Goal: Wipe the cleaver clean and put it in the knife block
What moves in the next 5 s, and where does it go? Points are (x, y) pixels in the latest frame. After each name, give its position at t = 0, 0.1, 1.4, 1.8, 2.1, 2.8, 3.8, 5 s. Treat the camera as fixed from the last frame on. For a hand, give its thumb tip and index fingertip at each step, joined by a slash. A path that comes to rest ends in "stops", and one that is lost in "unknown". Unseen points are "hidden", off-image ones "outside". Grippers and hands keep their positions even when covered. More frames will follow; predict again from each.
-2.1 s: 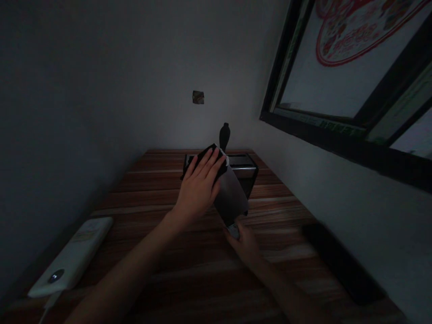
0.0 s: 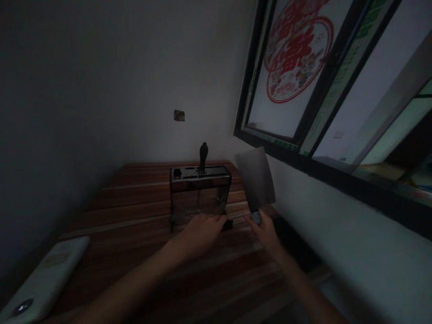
steel cleaver: (257, 184) (263, 185) (246, 135) (240, 119) (229, 129) (219, 140) (216, 161) (213, 169)
black cleaning cloth with white edge: (225, 224) (225, 225) (209, 247) stops
left hand: (218, 226)/(229, 222) (218, 230)/(227, 225) (176, 222)/(180, 211) (176, 224)/(182, 212) stops
right hand: (246, 215)/(252, 221) (253, 219)/(260, 225) (271, 141)/(272, 135) (264, 104)/(263, 100) (249, 106)/(248, 102) (237, 115)/(234, 114) (224, 149)/(223, 147) (218, 159)/(221, 164)

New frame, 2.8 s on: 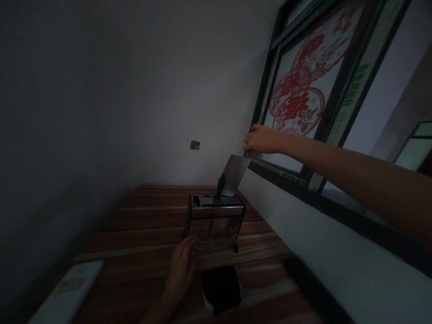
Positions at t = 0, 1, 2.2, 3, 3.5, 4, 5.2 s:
steel cleaver: (236, 173) (231, 191) (227, 198) (233, 193) (233, 193) (233, 193) (249, 195)
metal and clear plastic knife block: (215, 221) (215, 221) (215, 221) (215, 221) (215, 221) (216, 223) (232, 226)
left hand: (189, 256)/(198, 241) (191, 254)/(197, 239) (191, 254)/(199, 242) (191, 257)/(199, 245) (187, 224)/(180, 210) (195, 224)/(191, 205) (211, 227)/(205, 206)
right hand: (252, 154)/(249, 153) (239, 181)/(237, 179) (232, 189)/(234, 194) (243, 192)/(238, 192) (249, 218)/(247, 207) (241, 219)/(235, 206) (256, 222)/(251, 211)

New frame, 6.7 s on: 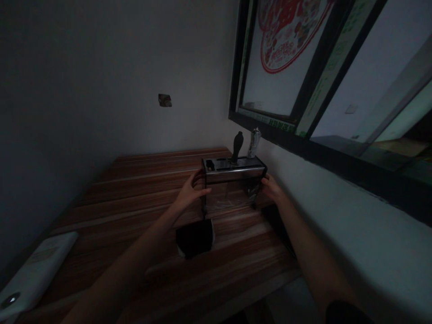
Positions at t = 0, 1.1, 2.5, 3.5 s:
black cleaning cloth with white edge: (195, 238) (195, 238) (202, 246) (238, 233)
left hand: (210, 189)/(203, 169) (211, 192)/(201, 170) (187, 240)/(191, 234) (225, 230)/(231, 227)
right hand: (259, 179)/(256, 174) (260, 181)/(256, 175) (213, 234)/(213, 228) (246, 220)/(243, 216)

